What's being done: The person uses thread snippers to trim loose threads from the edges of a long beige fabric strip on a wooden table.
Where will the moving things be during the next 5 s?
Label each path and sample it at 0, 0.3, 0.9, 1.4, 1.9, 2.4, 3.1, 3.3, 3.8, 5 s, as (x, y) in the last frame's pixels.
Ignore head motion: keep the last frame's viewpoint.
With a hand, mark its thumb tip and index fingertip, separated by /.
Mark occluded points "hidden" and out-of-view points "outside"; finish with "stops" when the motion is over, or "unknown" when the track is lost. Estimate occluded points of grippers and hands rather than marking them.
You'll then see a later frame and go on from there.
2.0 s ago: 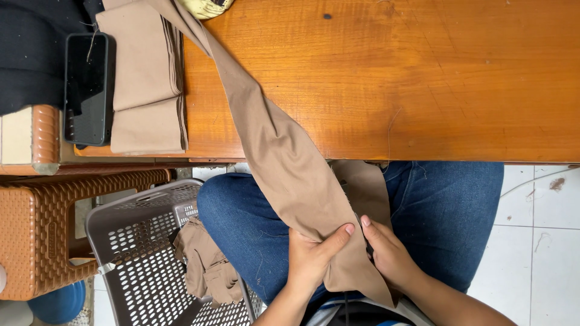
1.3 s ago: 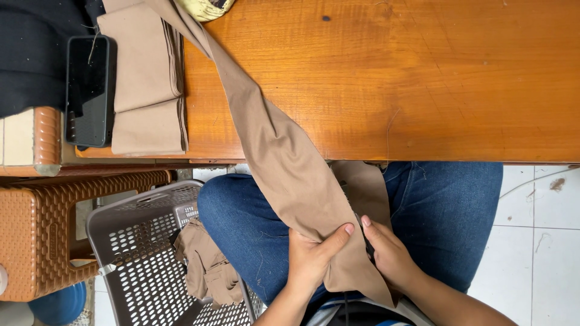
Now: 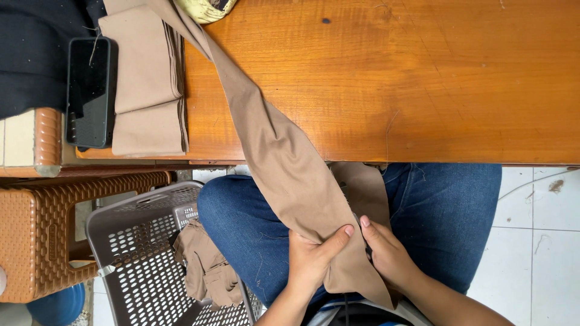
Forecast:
long beige fabric strip: (288, 170) (288, 170) (287, 171) (287, 170) (287, 169) (287, 169) (288, 168) (284, 168) (297, 178) (292, 137)
black thread snippers: (367, 245) (366, 246) (364, 240) (360, 236) (360, 234) (358, 230) (358, 226) (361, 226) hidden hidden
left hand: (350, 227)/(344, 215) (349, 228)/(343, 216) (348, 229)/(342, 216) (348, 229)/(343, 214) (348, 227)/(343, 214) (348, 227)/(341, 211) (346, 224)/(342, 212) (334, 221)/(337, 209) (291, 186)/(286, 158) outside
right hand: (362, 217)/(335, 231) (359, 217)/(344, 243) (358, 213)/(343, 237) (358, 210)/(353, 239) (358, 207)/(334, 227) (356, 205)/(329, 219) (360, 204)/(336, 224) (346, 232)/(334, 210) (303, 199)/(303, 174) (200, 132)/(195, 120)

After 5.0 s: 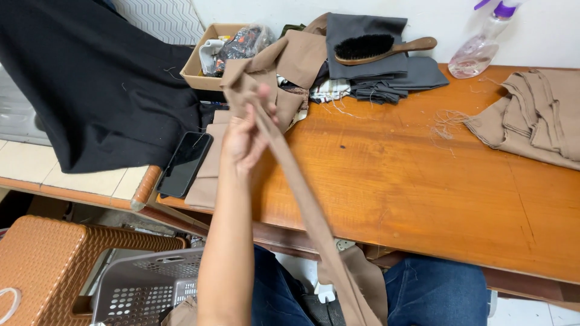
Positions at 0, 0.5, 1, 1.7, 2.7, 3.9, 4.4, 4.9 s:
long beige fabric strip: (313, 217) (345, 226) (345, 232) (328, 248) (318, 254) (327, 252) stops
left hand: (252, 100)/(256, 89) (317, 148)/(280, 135) (329, 149)/(326, 157) (304, 258)/(275, 249) (355, 319)/(354, 301) outside/(364, 307) stops

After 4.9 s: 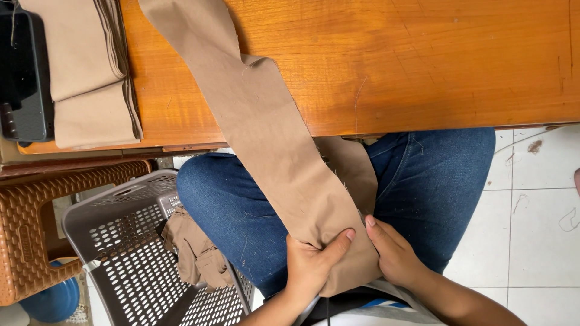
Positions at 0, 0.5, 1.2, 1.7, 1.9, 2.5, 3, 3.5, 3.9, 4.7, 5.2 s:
black thread snippers: (365, 224) (365, 223) (363, 223) (371, 234) (371, 234) (368, 231) (372, 236) (368, 233) (367, 230) (370, 233) (365, 229)
left hand: (349, 232)/(339, 213) (351, 231)/(339, 209) (349, 229)/(336, 206) (352, 232)/(340, 208) (354, 233)/(341, 208) (354, 234)/(341, 206) (352, 234)/(337, 203) (291, 239)/(325, 197) (335, 215)/(339, 198) (348, 221)/(337, 199) (347, 222)/(333, 200)
right hand: (368, 217)/(342, 232) (367, 216)/(338, 228) (364, 216)/(335, 225) (367, 215)/(344, 221) (367, 213)/(341, 224) (366, 211)/(339, 228) (368, 214)/(342, 218) (349, 242)/(363, 244) (350, 239)/(364, 240) (368, 222)/(343, 219) (366, 220)/(342, 229)

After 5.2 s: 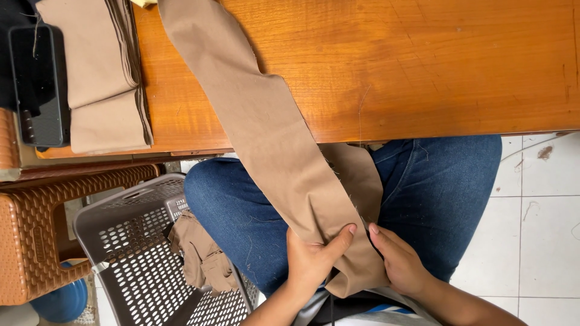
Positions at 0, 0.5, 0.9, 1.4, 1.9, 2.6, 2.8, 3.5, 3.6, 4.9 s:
right hand: (370, 226)/(347, 235) (369, 226)/(346, 237) (369, 226)/(346, 234) (368, 224)/(343, 238) (368, 223)/(338, 235) (368, 222)/(364, 251) (367, 221)/(346, 245) (364, 221)/(339, 237) (365, 221)/(339, 237) (370, 219)/(370, 250)

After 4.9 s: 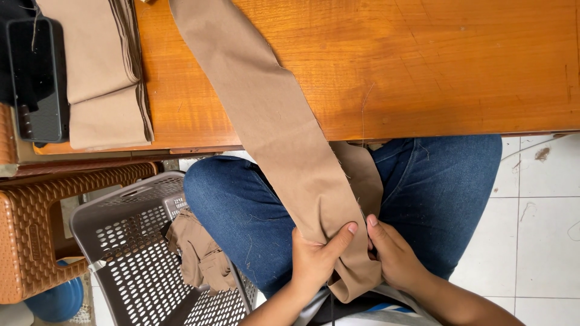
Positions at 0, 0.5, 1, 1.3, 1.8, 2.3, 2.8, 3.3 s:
right hand: (371, 217)/(372, 248) (371, 216)/(370, 245) (371, 216)/(370, 247) (370, 215)/(372, 246) (369, 214)/(368, 245) (368, 215)/(365, 246) (369, 212)/(365, 244) (369, 211)/(358, 240)

